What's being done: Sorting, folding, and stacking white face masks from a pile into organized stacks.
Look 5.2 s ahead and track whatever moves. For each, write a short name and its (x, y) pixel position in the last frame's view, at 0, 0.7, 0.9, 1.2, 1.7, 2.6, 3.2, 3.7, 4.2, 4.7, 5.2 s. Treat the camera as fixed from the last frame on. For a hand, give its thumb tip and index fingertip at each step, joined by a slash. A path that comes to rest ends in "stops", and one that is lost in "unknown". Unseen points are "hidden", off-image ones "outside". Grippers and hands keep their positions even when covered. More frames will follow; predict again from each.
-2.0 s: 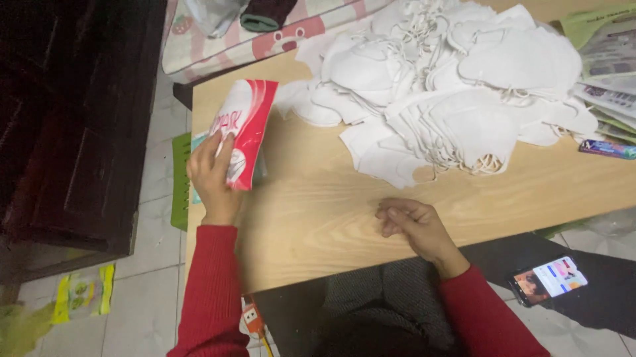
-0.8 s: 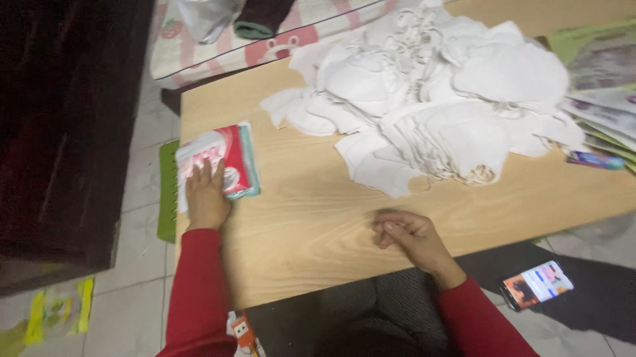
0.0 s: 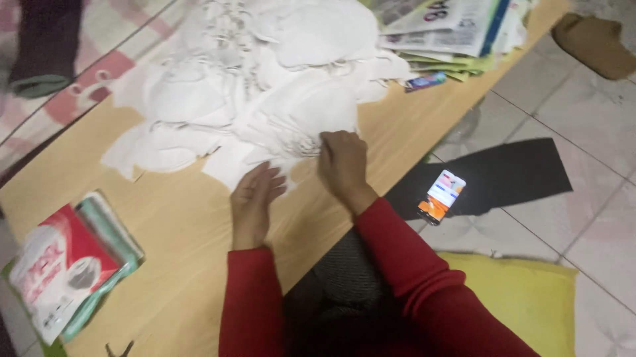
white face mask: (313, 111) (277, 182) (280, 193) (285, 191) (259, 183) hidden hidden hidden hidden hidden hidden
white face mask: hidden (314, 110) (314, 110) (314, 110) (306, 110) (272, 178) (254, 176) hidden hidden hidden hidden
white face mask: hidden hidden hidden hidden hidden (293, 111) (296, 109) (256, 172) (254, 178) hidden hidden
white face mask: hidden hidden hidden hidden hidden hidden hidden (297, 108) (301, 108) (269, 164) (248, 178)
left hand: (265, 176)/(264, 163) (251, 195)/(251, 187) (259, 196)/(258, 185) (266, 191)/(242, 166) (240, 189)/(237, 177) (246, 186)/(250, 179) (230, 190)/(230, 173) (229, 186)/(229, 172) (227, 190)/(229, 173) (227, 177)/(232, 166) (224, 184)/(214, 171)
right hand: (323, 147)/(320, 137) (281, 208)/(281, 195) (303, 182)/(313, 158) (307, 178)/(305, 168) (319, 150)/(319, 135) (266, 208)/(264, 203) (298, 140)/(295, 132) (262, 187)/(259, 181) (313, 141)/(309, 124) (270, 185)/(271, 171) (296, 140)/(293, 119)

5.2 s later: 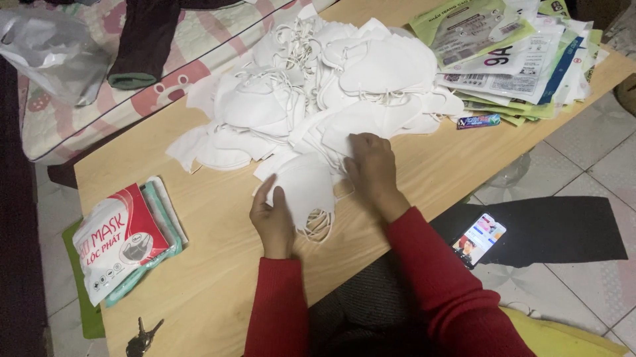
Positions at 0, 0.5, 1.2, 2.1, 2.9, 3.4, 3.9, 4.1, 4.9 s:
white face mask: (351, 129) (352, 142) (303, 183) hidden hidden hidden hidden hidden hidden
white face mask: hidden hidden (353, 127) (308, 181) hidden hidden hidden hidden hidden
white face mask: hidden hidden hidden (351, 134) (313, 173) (300, 186) hidden hidden hidden
white face mask: hidden hidden hidden hidden (352, 134) (351, 133) (328, 157) (308, 180) (305, 190)
right hand: (350, 159)/(351, 139) (355, 166)/(351, 155) (347, 158)/(348, 141) (323, 182)/(321, 175) (314, 203)/(309, 194) (352, 166)/(350, 147) (332, 184)/(324, 172) (303, 213)/(295, 203) (352, 160)/(347, 150)

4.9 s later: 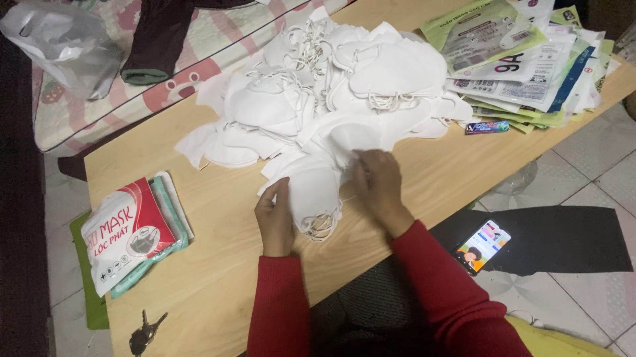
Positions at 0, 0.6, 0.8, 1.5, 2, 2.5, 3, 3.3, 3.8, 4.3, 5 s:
white face mask: (353, 142) (305, 185) (304, 186) hidden hidden hidden hidden hidden hidden hidden hidden
white face mask: hidden (353, 134) (353, 135) (300, 188) (290, 191) hidden hidden hidden hidden hidden hidden
white face mask: hidden hidden hidden (349, 139) (346, 149) (296, 182) (299, 187) (304, 188) (301, 198) hidden hidden
white face mask: hidden hidden hidden hidden hidden (347, 137) (351, 140) (352, 143) (325, 165) (308, 180) (302, 195)
left hand: (284, 184)/(285, 177) (276, 188)/(276, 180) (274, 192)/(275, 180) (271, 189)/(271, 183) (265, 192)/(262, 188) (276, 187)/(275, 181) (287, 196)/(249, 173) (283, 200)/(250, 174) (291, 194)/(292, 183) (276, 188)/(286, 186) (278, 185)/(273, 190)
right hand: (358, 162)/(353, 153) (335, 176)/(337, 159) (349, 168)/(346, 161) (323, 189)/(318, 179) (346, 170)/(341, 161) (294, 214)/(289, 203) (352, 172)/(352, 158) (352, 166)/(346, 160) (324, 195)/(324, 179) (326, 198)/(322, 194) (345, 172)/(342, 169)

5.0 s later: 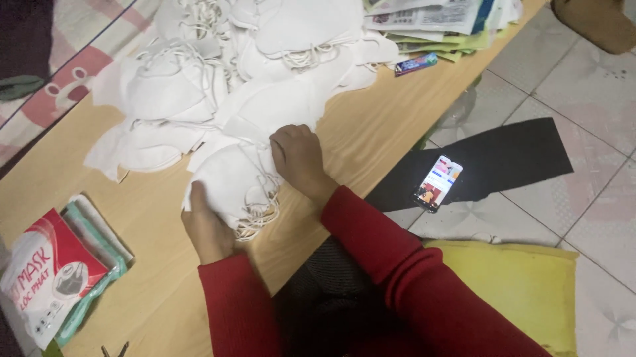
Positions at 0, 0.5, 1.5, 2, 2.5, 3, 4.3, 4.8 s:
white face mask: (266, 111) (269, 113) (227, 170) (229, 178) (235, 177) (236, 180) hidden hidden
white face mask: hidden hidden (272, 114) (266, 115) (269, 114) (264, 131) hidden hidden
white face mask: hidden hidden hidden hidden hidden hidden (236, 161) (231, 177)
left hand: (196, 176)/(197, 180) (203, 187)/(172, 179) (196, 190)/(202, 188) (210, 187)/(182, 179) (212, 188)/(208, 180) (213, 184)/(208, 178) (187, 182)/(208, 177) (212, 186)/(190, 173)
right hand: (274, 143)/(270, 140) (277, 140)/(272, 136) (238, 198)/(234, 196) (267, 153)/(259, 136) (271, 137)/(266, 135) (274, 141)/(270, 140) (242, 194)/(234, 184) (256, 155)/(258, 124)

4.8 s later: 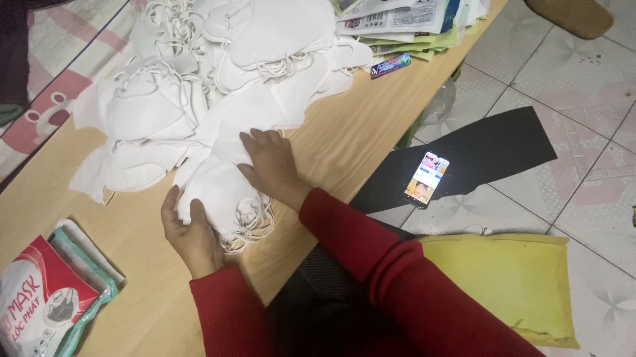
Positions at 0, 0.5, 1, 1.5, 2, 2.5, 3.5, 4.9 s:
white face mask: (243, 119) (240, 128) (211, 193) (216, 196) (213, 189) hidden hidden hidden
white face mask: hidden hidden (254, 141) (252, 148) (260, 131) (233, 192) (209, 194) hidden
white face mask: hidden hidden hidden hidden hidden (245, 123) (235, 133) (222, 155)
left hand: (197, 200)/(174, 189) (194, 203)/(191, 193) (168, 203)/(189, 195) (192, 200)/(194, 200) (190, 197)/(185, 203) (223, 207)/(212, 194) (195, 206)/(175, 189) (161, 208)/(190, 192)
right hand: (241, 166)/(241, 135) (249, 141)/(244, 135) (222, 197)/(220, 195) (261, 162)/(273, 125) (265, 143)/(270, 132) (243, 203)/(235, 152) (258, 134)/(267, 103) (251, 162)/(250, 158)

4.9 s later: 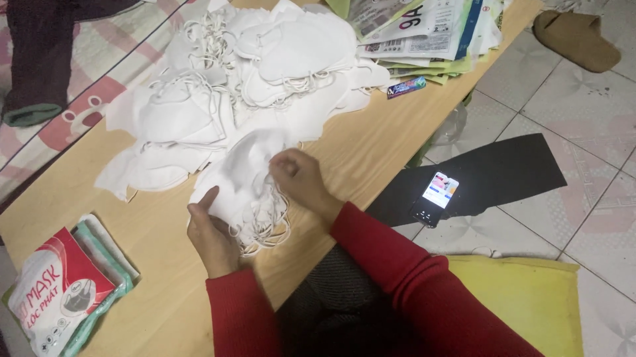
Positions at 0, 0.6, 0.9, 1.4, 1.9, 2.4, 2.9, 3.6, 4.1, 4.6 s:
white face mask: (248, 161) (233, 186) (239, 188) (241, 190) hidden hidden hidden hidden hidden hidden
white face mask: hidden (255, 138) (258, 137) (266, 131) (243, 188) (243, 190) hidden hidden hidden hidden
white face mask: hidden hidden hidden hidden (302, 157) (293, 158) (271, 206) (240, 191) (240, 194) hidden
white face mask: hidden hidden hidden hidden hidden hidden hidden (281, 154) (280, 162) (266, 190)
left hand: (188, 207)/(214, 195) (213, 210)/(212, 209) (223, 206)/(205, 208) (231, 206)/(197, 190) (229, 204)/(230, 197) (222, 205)/(217, 196) (203, 203)/(231, 192) (222, 200)/(215, 192) (220, 205)/(217, 199) (228, 197)/(237, 193)
right hand: (272, 169)/(271, 166) (268, 158)/(266, 143) (273, 151)/(271, 151) (280, 146)/(282, 146) (262, 210)/(267, 206) (302, 168)/(309, 143) (283, 207)/(285, 192) (320, 153)/(317, 142) (292, 163)/(295, 147) (291, 190)/(285, 175)

